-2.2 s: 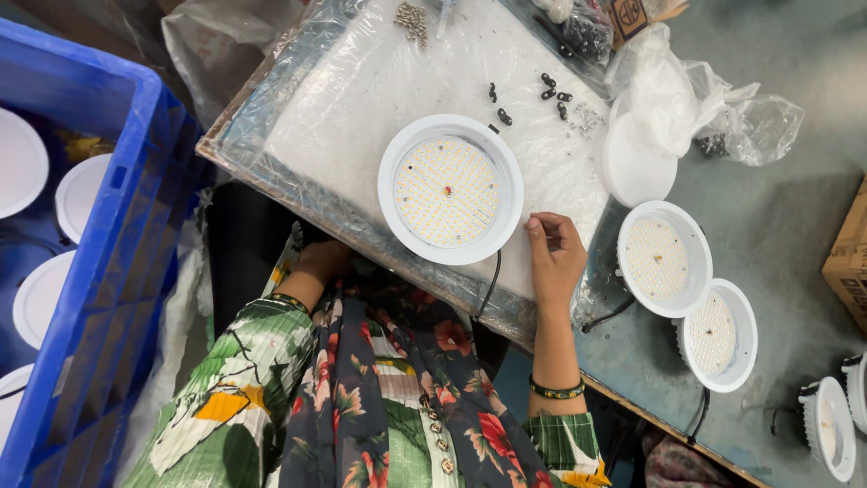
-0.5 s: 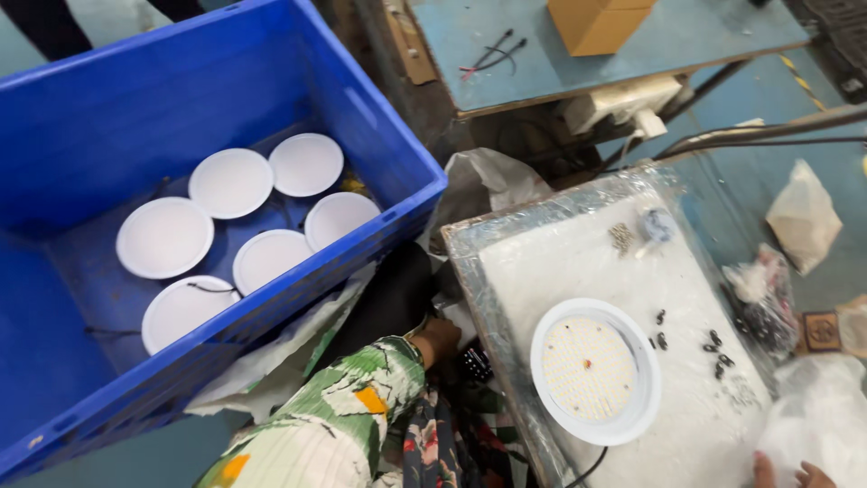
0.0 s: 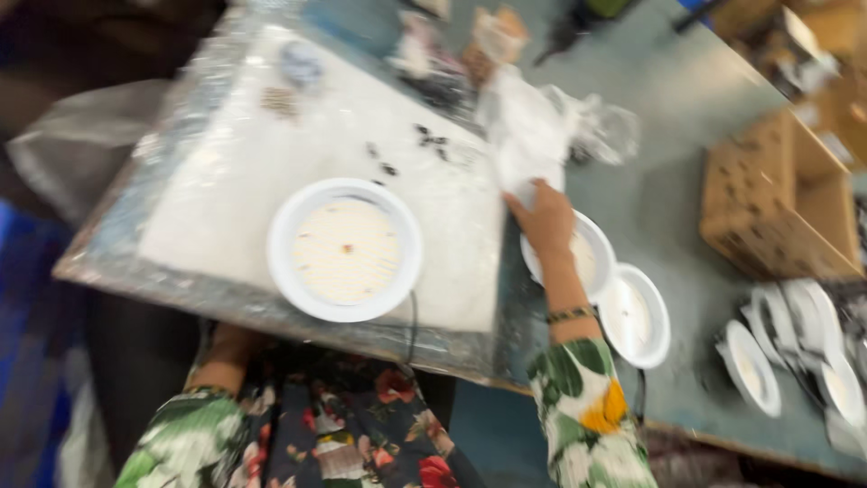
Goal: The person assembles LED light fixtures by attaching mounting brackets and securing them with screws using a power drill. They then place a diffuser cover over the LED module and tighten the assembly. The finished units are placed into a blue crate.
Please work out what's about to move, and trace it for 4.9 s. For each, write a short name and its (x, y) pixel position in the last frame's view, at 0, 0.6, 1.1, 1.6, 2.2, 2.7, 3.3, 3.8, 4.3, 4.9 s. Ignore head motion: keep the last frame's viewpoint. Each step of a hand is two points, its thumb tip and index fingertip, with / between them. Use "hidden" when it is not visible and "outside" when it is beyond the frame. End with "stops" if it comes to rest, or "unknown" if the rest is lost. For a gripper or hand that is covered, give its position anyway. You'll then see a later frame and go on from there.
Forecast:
round white diffuser cover: (531, 174) (533, 169) (537, 165) (604, 139) (549, 274) (601, 267) (512, 234) (450, 181) (408, 188) (384, 216)
left hand: (293, 297)/(282, 283) (298, 323)/(291, 290) (286, 318)/(283, 305) (272, 342)/(252, 334) (280, 196)/(271, 198) (276, 292)/(262, 255) (236, 297)/(249, 270) (343, 264)/(343, 214) (352, 227)/(336, 172) (340, 227)/(323, 183)
right hand: (506, 191)/(535, 176) (513, 175)/(561, 147) (555, 159)/(560, 150) (641, 145)/(623, 123) (606, 294)/(608, 283) (637, 274)/(638, 253) (549, 252)/(562, 226) (485, 211)/(484, 184) (463, 199)/(454, 175) (455, 227)/(455, 190)

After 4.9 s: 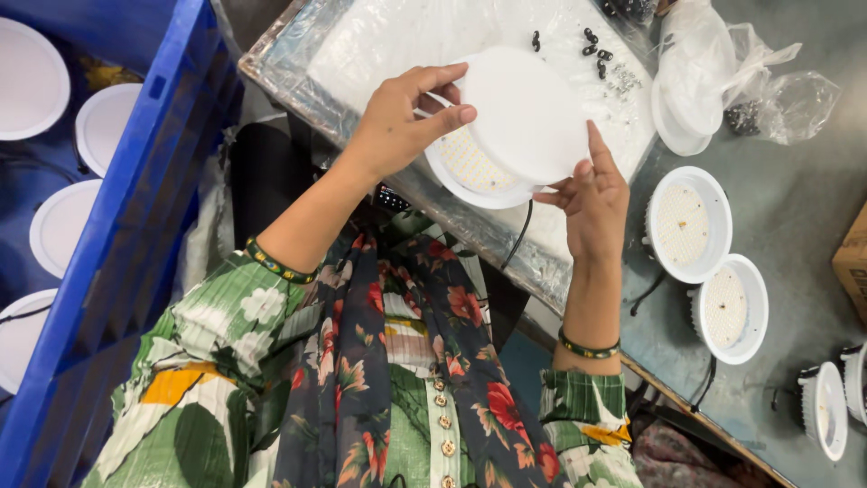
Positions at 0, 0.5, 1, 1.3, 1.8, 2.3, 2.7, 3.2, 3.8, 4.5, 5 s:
round white LED light housing with black cable: (477, 163) (477, 163) (477, 163) (477, 163) (477, 163) (477, 163) (491, 134) (491, 135) (488, 138) (481, 143) (475, 150)
round white diffuser cover: (523, 117) (515, 116) (500, 129) (493, 133) (497, 133) (487, 140) (484, 144) (482, 144) (470, 154) (462, 156) (460, 152)
left hand: (471, 117)/(465, 68) (476, 145)/(455, 56) (441, 101)/(450, 82) (430, 94)/(452, 68) (443, 88)/(453, 72) (450, 127)/(451, 83) (446, 126)/(450, 89) (439, 133)/(448, 101) (422, 153)/(433, 118) (428, 175)/(414, 95) (425, 174)/(410, 90)
right hand: (581, 156)/(588, 120) (562, 182)/(576, 141) (562, 184)/(570, 165) (545, 196)/(554, 141) (503, 210)/(549, 127) (472, 215)/(533, 145) (472, 217)/(528, 149) (465, 218)/(522, 148) (456, 227)/(510, 157) (464, 208)/(518, 146) (498, 180)/(498, 160)

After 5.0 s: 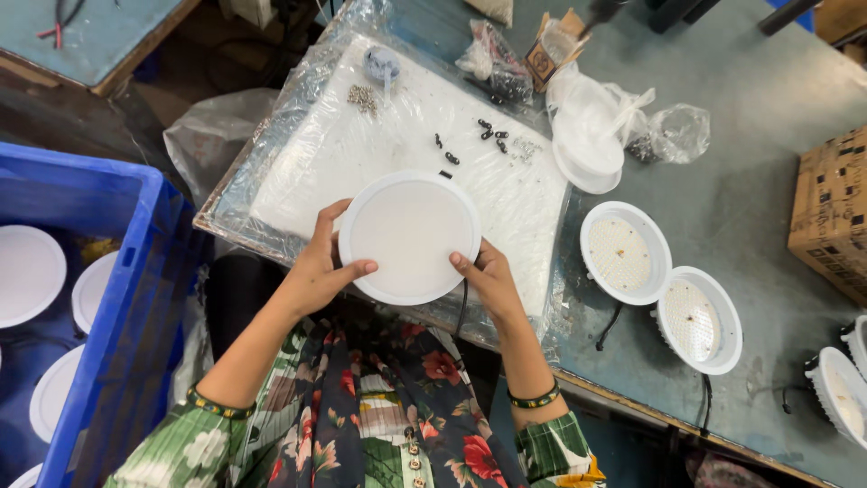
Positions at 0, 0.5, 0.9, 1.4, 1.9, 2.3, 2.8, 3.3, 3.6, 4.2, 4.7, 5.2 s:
round white LED light housing with black cable: (409, 237) (435, 209) (427, 214) (435, 219) (442, 222) (443, 217) (436, 230) (436, 222) (433, 211) (427, 202) (417, 199) (419, 200)
round white diffuser cover: (409, 237) (435, 221) (426, 231) (437, 243) (451, 243) hidden hidden hidden (432, 235) (426, 218) (415, 211) (418, 204)
left hand: (379, 265)/(352, 199) (394, 240)/(389, 190) (392, 240)/(390, 202) (427, 252)/(439, 192) (440, 237)/(458, 199) (443, 244)/(462, 210) (435, 249)/(456, 217) (435, 245)/(452, 200) (397, 232)/(418, 187) (384, 211)/(393, 171) (377, 205)/(381, 165) (390, 236)/(368, 185)
right hand: (451, 252)/(450, 234) (480, 241)/(493, 204) (466, 244)/(478, 212) (462, 253)/(473, 219) (467, 259)/(487, 215) (487, 287)/(511, 236) (456, 258)/(466, 226) (452, 251)/(466, 219) (460, 240)/(471, 207) (447, 256)/(464, 217) (436, 243)/(449, 226) (435, 236)/(449, 221)

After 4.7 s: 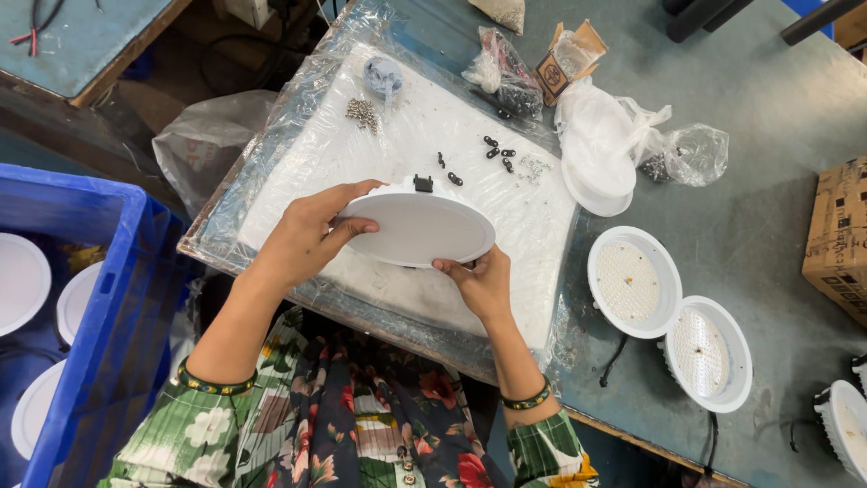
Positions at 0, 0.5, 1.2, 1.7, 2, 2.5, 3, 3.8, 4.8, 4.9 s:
round white LED light housing with black cable: (416, 224) (418, 217) (430, 212) (428, 211) (423, 210) (420, 209) (423, 217) (427, 224) (450, 248) (453, 253)
round white diffuser cover: (415, 229) (418, 219) (430, 212) (428, 211) (423, 210) (420, 209) (423, 218) (425, 229) (452, 263) (458, 268)
left hand: (375, 226)/(380, 184) (388, 253)/(367, 199) (409, 250)/(361, 192) (386, 233)/(370, 192) (380, 228)/(367, 198) (379, 228)/(366, 193) (379, 218)/(377, 175) (379, 220)/(390, 186) (454, 255)/(468, 213) (459, 261)/(471, 219)
right hand: (436, 260)/(450, 242) (435, 252)/(450, 236) (439, 255)/(455, 237) (437, 254)/(452, 236) (436, 254)/(454, 232) (477, 218)/(472, 205) (478, 229)/(477, 214) (482, 229)/(476, 204) (481, 265)/(484, 238) (484, 268)/(488, 242)

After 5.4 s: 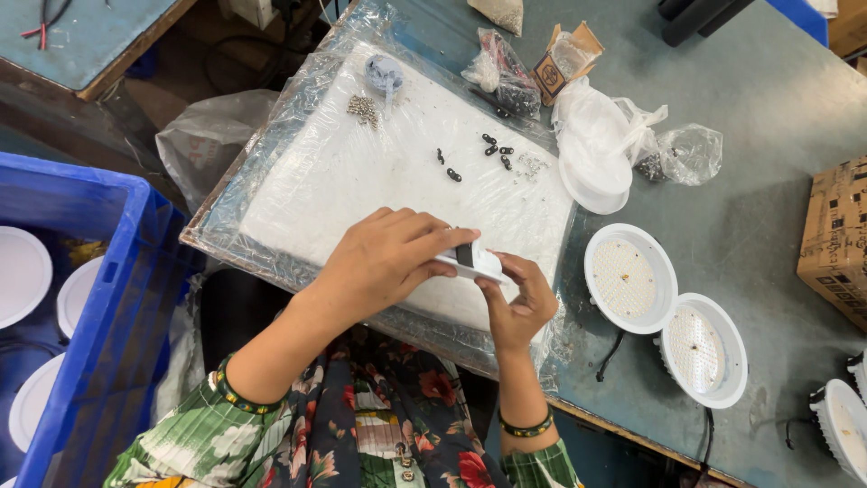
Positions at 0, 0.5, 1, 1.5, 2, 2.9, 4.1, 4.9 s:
round white LED light housing with black cable: (458, 260) (460, 284) (441, 285) (438, 285) (427, 288) stops
left hand: (453, 273)/(475, 231) (452, 298)/(478, 249) (432, 309)/(460, 257) (417, 303)/(467, 239) (414, 304)/(454, 235) (420, 330)/(460, 246) (424, 315)/(453, 237) (424, 317)/(453, 234)
right hand: (483, 274)/(499, 256) (456, 294)/(486, 267) (475, 255)/(474, 259) (473, 256)/(468, 257) (462, 263)/(462, 258) (518, 199)/(510, 185) (500, 205)/(505, 202) (508, 215)/(505, 209)

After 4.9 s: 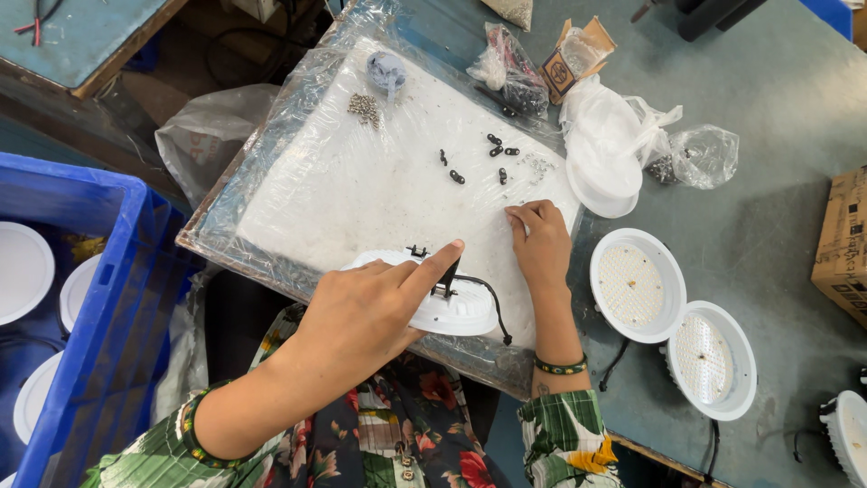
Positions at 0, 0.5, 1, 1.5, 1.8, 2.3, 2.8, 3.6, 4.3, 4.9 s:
left hand: (423, 323)/(454, 241) (428, 321)/(455, 237) (425, 321)/(453, 236) (429, 321)/(454, 237) (431, 319)/(454, 236) (430, 312)/(461, 232) (432, 301)/(466, 234) (440, 302)/(474, 233) (431, 301)/(469, 231) (430, 310)/(468, 234)
right hand: (513, 216)/(510, 210) (516, 217)/(515, 208) (518, 217)/(515, 211) (529, 209)/(531, 206) (501, 279)/(498, 275) (455, 317)/(455, 308) (459, 320)/(454, 308) (472, 318)/(471, 304) (461, 318)/(463, 305) (466, 322)/(461, 311)

